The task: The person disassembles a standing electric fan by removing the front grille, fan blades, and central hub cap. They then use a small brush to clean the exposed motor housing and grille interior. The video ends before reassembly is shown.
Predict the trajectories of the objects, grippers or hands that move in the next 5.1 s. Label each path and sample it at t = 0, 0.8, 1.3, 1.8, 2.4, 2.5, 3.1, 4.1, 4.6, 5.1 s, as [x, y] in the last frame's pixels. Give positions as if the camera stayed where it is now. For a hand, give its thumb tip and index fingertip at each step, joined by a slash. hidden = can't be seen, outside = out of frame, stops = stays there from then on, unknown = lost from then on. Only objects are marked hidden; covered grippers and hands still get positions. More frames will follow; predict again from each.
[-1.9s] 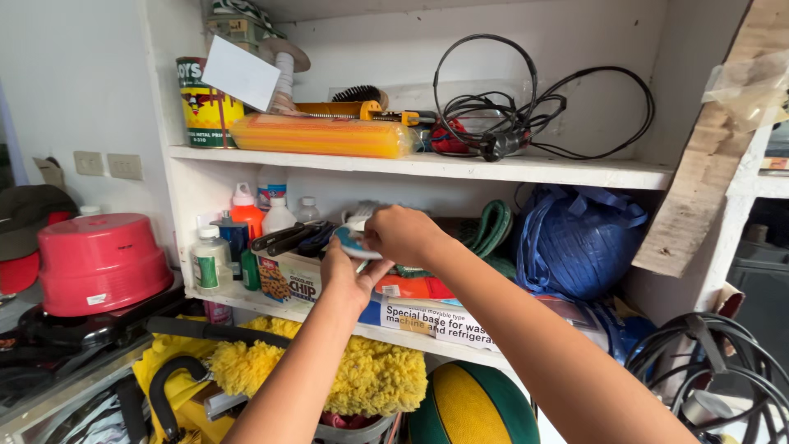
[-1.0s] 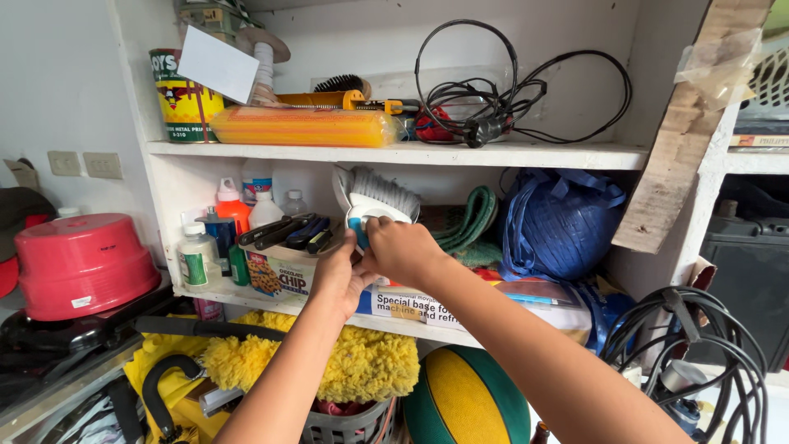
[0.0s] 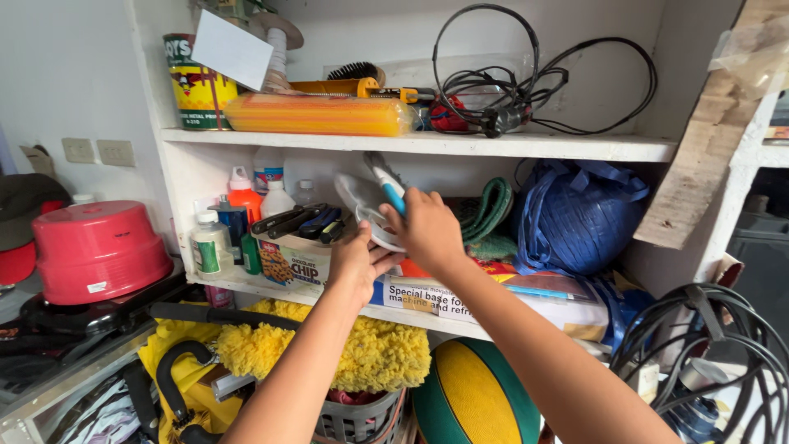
white hand brush with blue ring handle and grey bristles: [387, 184] [373, 217] [344, 378] outside outside hidden hidden hidden hidden hidden
small white dustpan: [361, 205] [384, 211] [406, 217] [406, 217] hidden hidden hidden hidden hidden hidden
left hand: [364, 223]/[380, 225] [338, 229]/[381, 234] [315, 337]/[334, 344] outside unknown
right hand: [381, 208]/[408, 209] [406, 267]/[398, 247] outside outside outside outside unknown

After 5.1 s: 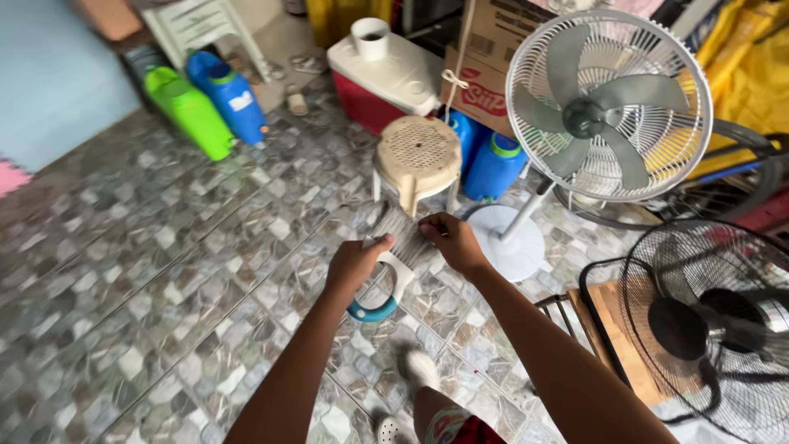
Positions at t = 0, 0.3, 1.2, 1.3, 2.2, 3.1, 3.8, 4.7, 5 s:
white hand brush with blue ring handle and grey bristles: [390, 260] [373, 210] [440, 186] [441, 180] [462, 143] [465, 158] [466, 162] [427, 177] [418, 195]
left hand: [390, 239]/[374, 270] [379, 197]/[365, 221] [448, 189]/[436, 194] [449, 185]/[437, 190] [456, 165]/[465, 156] [453, 175]/[472, 164] [461, 176]/[458, 185] [409, 183]/[415, 179] [406, 190]/[412, 186]
right hand: [425, 228]/[424, 226] [444, 208]/[450, 210] [479, 194]/[481, 198] [485, 199]/[486, 203] [490, 185]/[486, 192] [496, 218]/[489, 230] [492, 233]/[499, 244] [419, 200]/[425, 208] [413, 212]/[419, 219]

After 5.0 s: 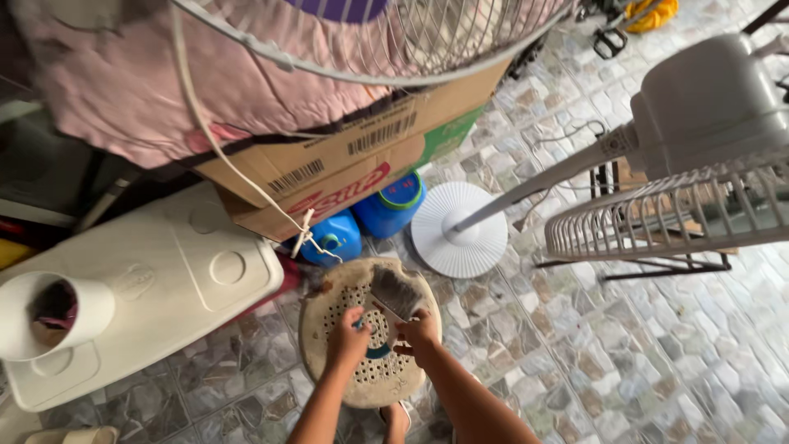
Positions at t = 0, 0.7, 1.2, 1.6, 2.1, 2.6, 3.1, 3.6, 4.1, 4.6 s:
white electric fan with purple blades: [370, 12] [370, 12] [370, 12] [370, 12] outside outside outside stops
left hand: [369, 325]/[360, 309] [365, 257]/[368, 241] [273, 44]/outside [208, 46]/outside [265, 108]/[300, 131] [246, 92]/[291, 129] [232, 74]/[284, 127] [229, 82]/[298, 138] [222, 82]/[286, 134] [220, 81]/[280, 134]
right hand: [397, 324]/[406, 317] [394, 248]/[401, 224] [439, 88]/[447, 50] [491, 122]/[496, 105] [523, 83]/[506, 77] [524, 79]/[518, 79] [516, 80]/[504, 85] [459, 34]/[419, 49] [444, 26]/[465, 54] [438, 34]/[463, 59]

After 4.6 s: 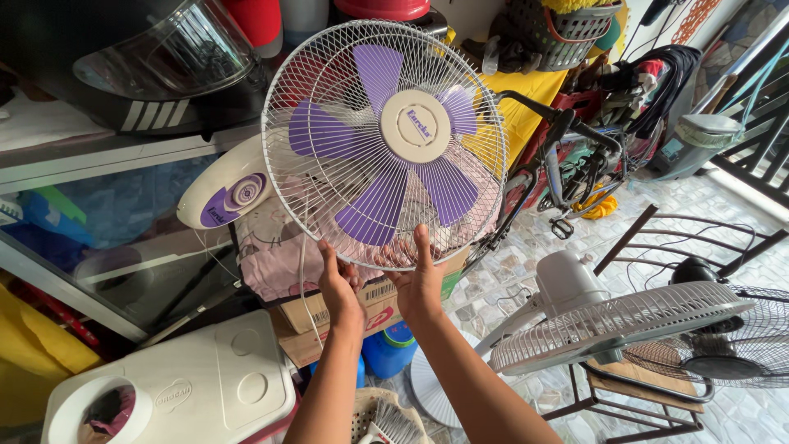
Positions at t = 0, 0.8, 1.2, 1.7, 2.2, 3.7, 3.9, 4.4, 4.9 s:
white electric fan with purple blades: [393, 141] [396, 137] [391, 137] [392, 133] [394, 134] [390, 128] [393, 123] [387, 143] [384, 159]
left hand: [319, 244]/[343, 268] [325, 243]/[337, 275] [435, 263]/[439, 283] [494, 239]/[495, 226] [484, 223]/[493, 169] [466, 239]/[504, 191] [464, 237]/[503, 186] [481, 188]/[471, 142] [331, 85]/[272, 77]
right hand: [420, 230]/[437, 231] [424, 230]/[427, 224] [482, 249]/[475, 238] [486, 229]/[481, 226] [492, 226]/[482, 229] [485, 238]/[481, 239] [467, 284]/[469, 283] [510, 169]/[502, 172] [499, 103]/[486, 114]

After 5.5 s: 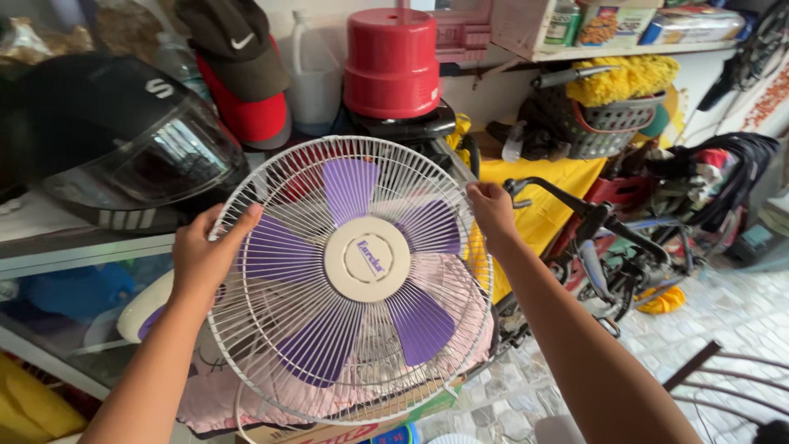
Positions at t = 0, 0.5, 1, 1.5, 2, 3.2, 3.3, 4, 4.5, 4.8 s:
white electric fan with purple blades: [356, 271] [365, 277] [372, 276] [375, 280] [371, 280] [375, 274] [373, 277] [358, 279] [353, 283] [360, 282]
left hand: [257, 210]/[248, 214] [264, 202]/[242, 200] [308, 189]/[289, 179] [312, 194]/[268, 173] [311, 192]/[259, 169] [224, 234]/[237, 238] [225, 239]/[234, 243] [217, 219]/[214, 258] [224, 237]/[216, 259] [229, 265]/[235, 269]
right hand: [470, 184]/[468, 188] [346, 136]/[351, 141] [330, 145]/[350, 151] [336, 146]/[355, 145] [330, 143]/[350, 143] [266, 163]/[282, 157] [240, 186]/[264, 182] [210, 212]/[226, 209] [183, 237]/[225, 227] [222, 263]/[239, 245]

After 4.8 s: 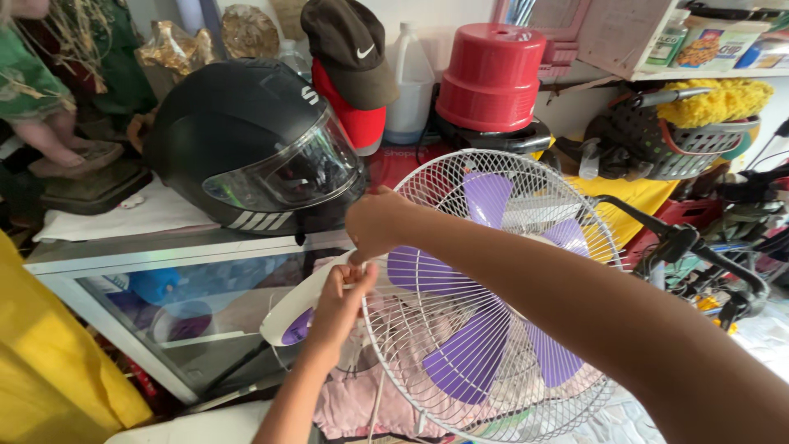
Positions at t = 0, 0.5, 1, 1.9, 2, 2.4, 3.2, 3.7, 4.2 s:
left hand: [375, 269]/[364, 272] [401, 284]/[371, 250] [399, 287]/[375, 251] [411, 217]/[368, 188] [439, 209]/[383, 184] [482, 207]/[410, 171] stops
right hand: [358, 266]/[369, 248] [354, 258]/[373, 245] [359, 267]/[369, 256] [456, 145]/[461, 152] [462, 143]/[462, 151] [447, 155]/[458, 160] [447, 152]/[455, 153] [439, 159]/[460, 164] [435, 159]/[450, 166]

